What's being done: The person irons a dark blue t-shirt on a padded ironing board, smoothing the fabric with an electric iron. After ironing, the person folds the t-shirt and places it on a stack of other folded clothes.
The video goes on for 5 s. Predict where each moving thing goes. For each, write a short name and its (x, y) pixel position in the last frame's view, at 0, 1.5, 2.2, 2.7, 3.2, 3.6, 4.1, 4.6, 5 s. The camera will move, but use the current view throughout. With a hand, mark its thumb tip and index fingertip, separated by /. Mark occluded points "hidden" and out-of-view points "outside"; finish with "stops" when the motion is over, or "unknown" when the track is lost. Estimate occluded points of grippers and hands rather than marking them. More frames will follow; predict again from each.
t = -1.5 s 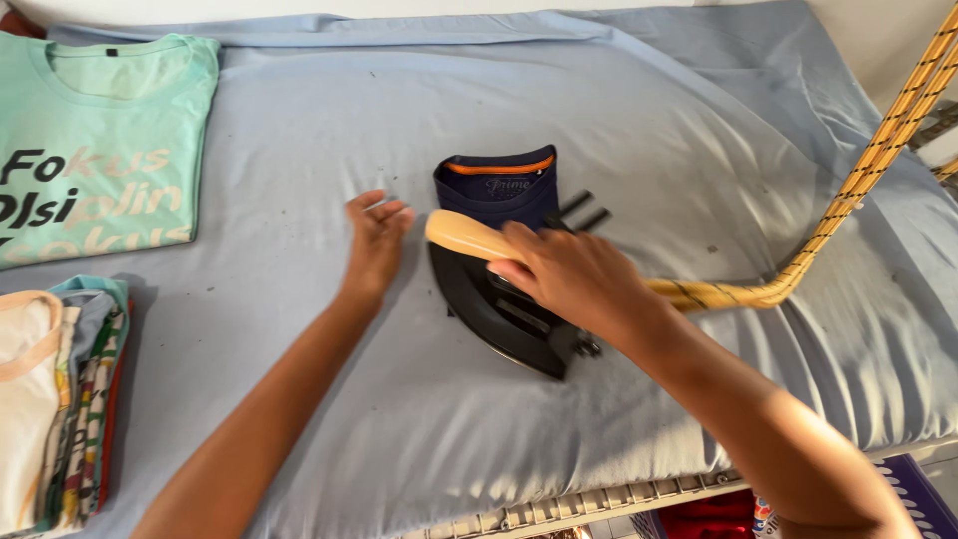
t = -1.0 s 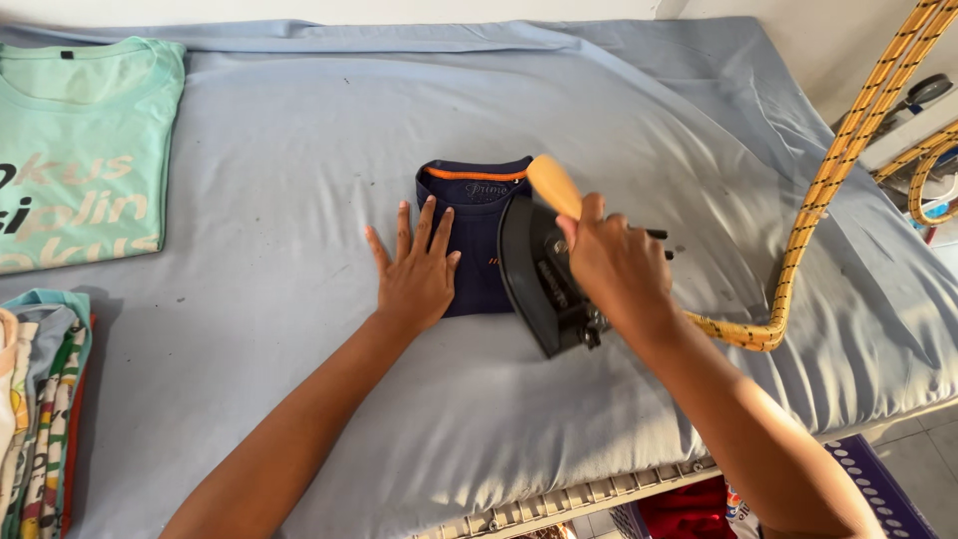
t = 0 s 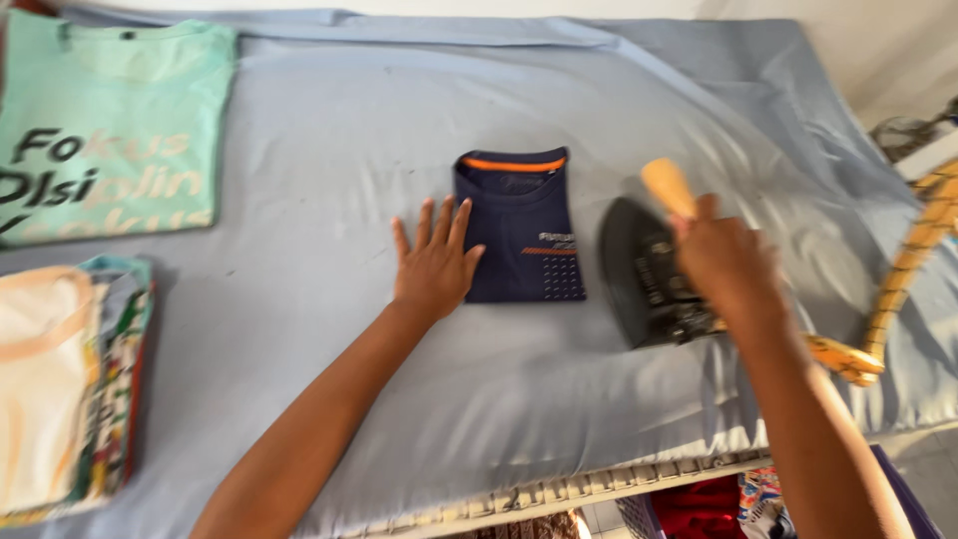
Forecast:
black iron with wooden handle: (659, 269) (545, 261) stops
folded navy t-shirt with orange collar trim: (518, 229) outside outside stops
crumpled grey garment: hidden hidden hidden outside outside outside outside outside (779, 534)
maroon garment: hidden hidden hidden (762, 488) (762, 488) outside outside hidden hidden
left hand: (480, 250)/(462, 203) outside (128, 375)/outside (588, 463)/(623, 416) outside/(759, 534) outside/(730, 524) outside (710, 524)/(722, 503) outside/(734, 528)
right hand: (676, 218)/(709, 221) (65, 431)/(57, 351) (335, 342)/(319, 285) (653, 407)/(667, 408) (702, 522)/(718, 517) (685, 529)/(687, 528) outside (731, 507)/(742, 521) outside

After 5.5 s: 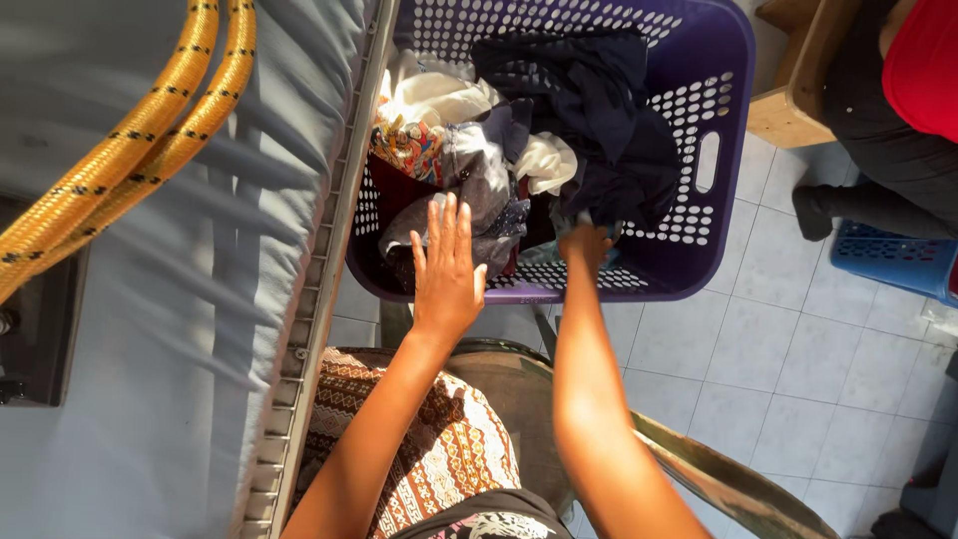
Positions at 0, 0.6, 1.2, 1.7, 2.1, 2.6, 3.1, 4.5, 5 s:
navy t-shirt with light blue cartoon print: (602, 217) (447, 415) outside outside outside hidden hidden outside outside
left hand: (485, 269)/(462, 205) (473, 422)/(385, 318) outside outside outside outside unknown
right hand: (561, 231)/(572, 214) (475, 454)/(505, 363) outside outside outside unknown

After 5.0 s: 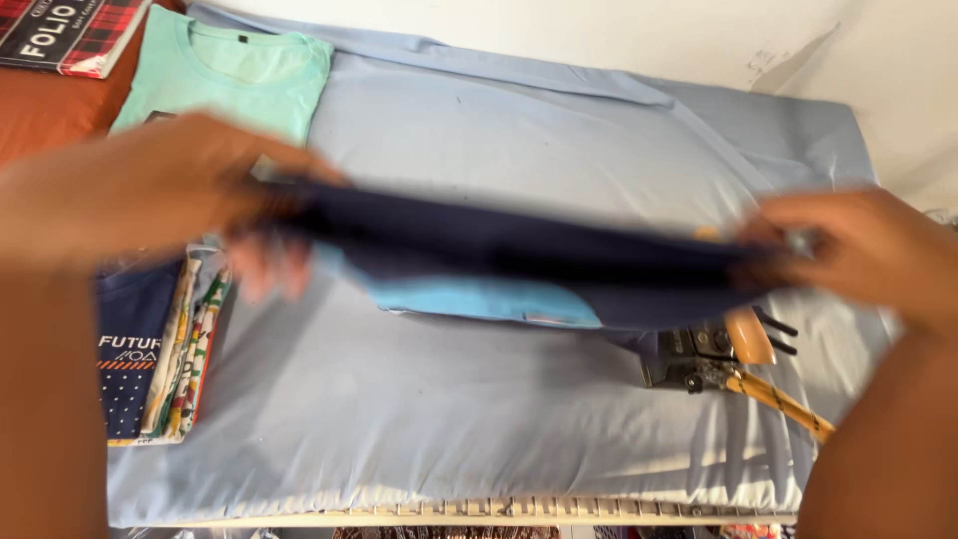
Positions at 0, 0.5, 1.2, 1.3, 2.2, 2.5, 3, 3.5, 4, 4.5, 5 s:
black iron with wooden handle: (700, 347) (700, 347) (700, 347) (700, 347) (700, 347) (700, 347) (700, 347) (700, 347) (700, 347) (700, 347) (691, 309)
navy t-shirt with light blue cartoon print: (516, 266) (500, 109) (478, 276) (481, 285) (485, 271) (495, 268) (492, 280) (488, 271) (490, 270) (482, 253) (482, 253)
left hand: (282, 233)/(324, 217) (192, 92)/(234, 24) (351, 419)/(372, 399) (384, 405)/(390, 363) (364, 115)/(341, 105) (434, 113)/(434, 84) (570, 202)/(574, 163) (590, 169)/(599, 134) (605, 187)/(608, 159) (613, 182)/(617, 151) (602, 304)/(636, 262)
right hand: (752, 275)/(743, 257) (812, 165)/(773, 107) (600, 422)/(595, 390) (573, 380)/(573, 356) (622, 149)/(639, 154) (633, 159)/(652, 152) (618, 196)/(640, 167) (608, 159)/(620, 173) (642, 161)/(660, 165) (652, 221)/(679, 189) (704, 293)/(737, 265)

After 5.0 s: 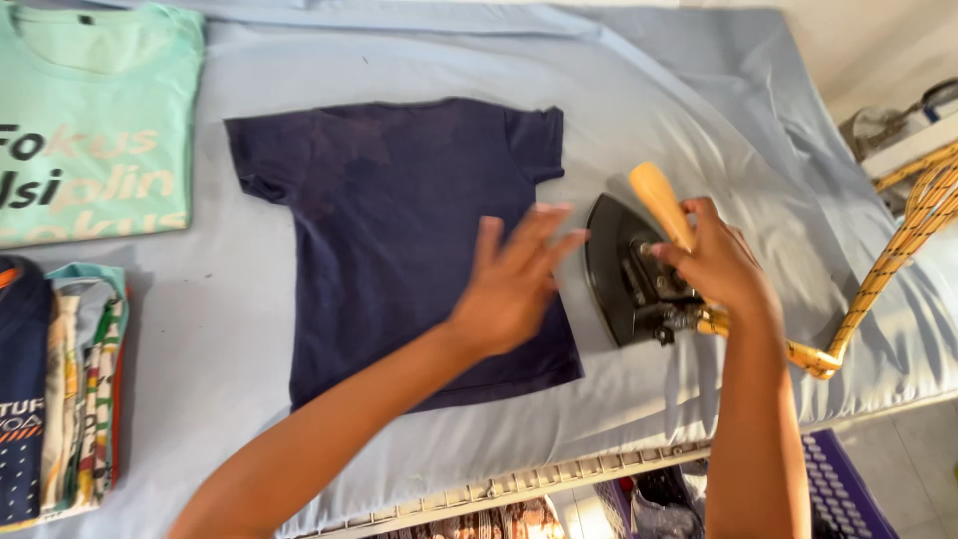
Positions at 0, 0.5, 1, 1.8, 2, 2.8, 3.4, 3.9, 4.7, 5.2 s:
black iron with wooden handle: (644, 269) (496, 317) (490, 238) (478, 183) (479, 177) (440, 152) (381, 132) (322, 145) (384, 174) (375, 269)
left hand: (545, 286)/(572, 234) (332, 265)/(312, 221) (324, 258)/(301, 210) (360, 70)/(336, 44) (381, 92)/(372, 85) (254, 139)/(191, 120) (234, 143)/(226, 134) (225, 147)/(212, 130) (298, 230)/(236, 217) (293, 363)/(258, 369)
right hand: (652, 251)/(681, 213) (504, 290)/(480, 228) (492, 215)/(483, 151) (478, 155)/(468, 89) (489, 150)/(492, 86) (445, 142)/(419, 68) (385, 103)/(337, 33) (328, 102)/(260, 47) (392, 141)/(337, 77) (390, 250)/(319, 209)

